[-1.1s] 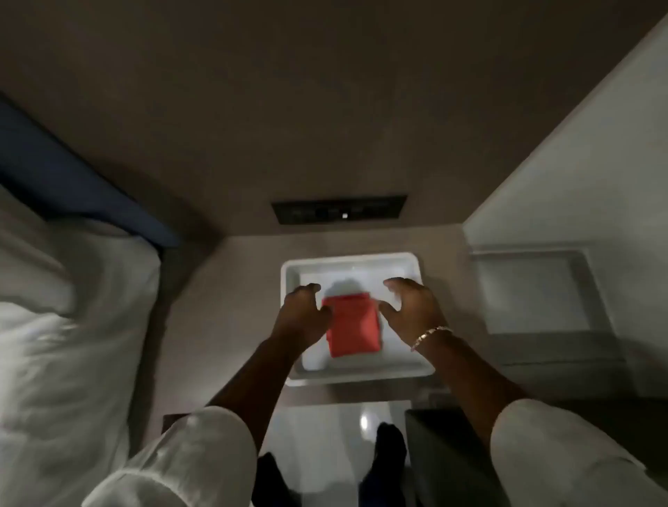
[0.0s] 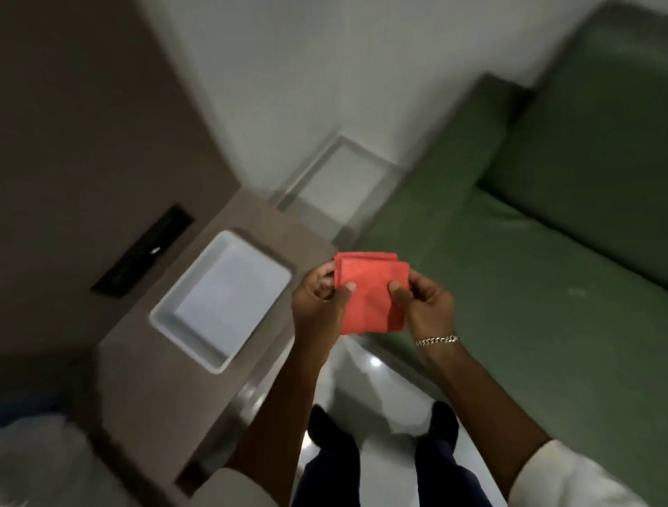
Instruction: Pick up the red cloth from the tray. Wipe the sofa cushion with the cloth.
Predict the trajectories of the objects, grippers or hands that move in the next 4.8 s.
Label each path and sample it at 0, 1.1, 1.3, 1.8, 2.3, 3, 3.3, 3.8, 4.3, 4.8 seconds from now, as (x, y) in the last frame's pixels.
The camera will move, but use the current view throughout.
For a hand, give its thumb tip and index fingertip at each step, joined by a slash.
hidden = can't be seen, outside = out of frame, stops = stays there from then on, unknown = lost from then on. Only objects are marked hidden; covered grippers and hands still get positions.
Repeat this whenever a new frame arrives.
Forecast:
folded red cloth: (371, 293) (625, 322) (599, 316) (584, 298) (591, 273) outside outside outside outside outside
left hand: (354, 286)/(345, 269) (531, 295)/(523, 263) (527, 291)/(523, 260) (517, 277)/(514, 248) (534, 275)/(527, 247) outside outside outside outside outside
right hand: (392, 286)/(392, 270) (601, 314)/(616, 304) (573, 319)/(578, 301) (555, 298)/(562, 286) (564, 272)/(573, 259) outside outside outside outside outside

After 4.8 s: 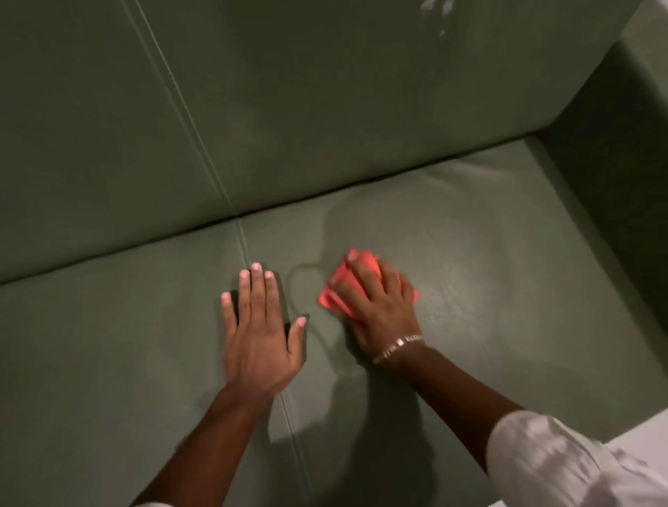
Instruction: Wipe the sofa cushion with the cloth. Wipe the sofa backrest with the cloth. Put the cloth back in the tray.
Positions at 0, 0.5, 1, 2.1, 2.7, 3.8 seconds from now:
folded red cloth: (363, 286) (469, 20) outside outside outside outside
left hand: (299, 318)/(267, 276) outside outside outside outside unknown
right hand: (341, 310)/(339, 279) (458, 10)/outside outside outside outside outside

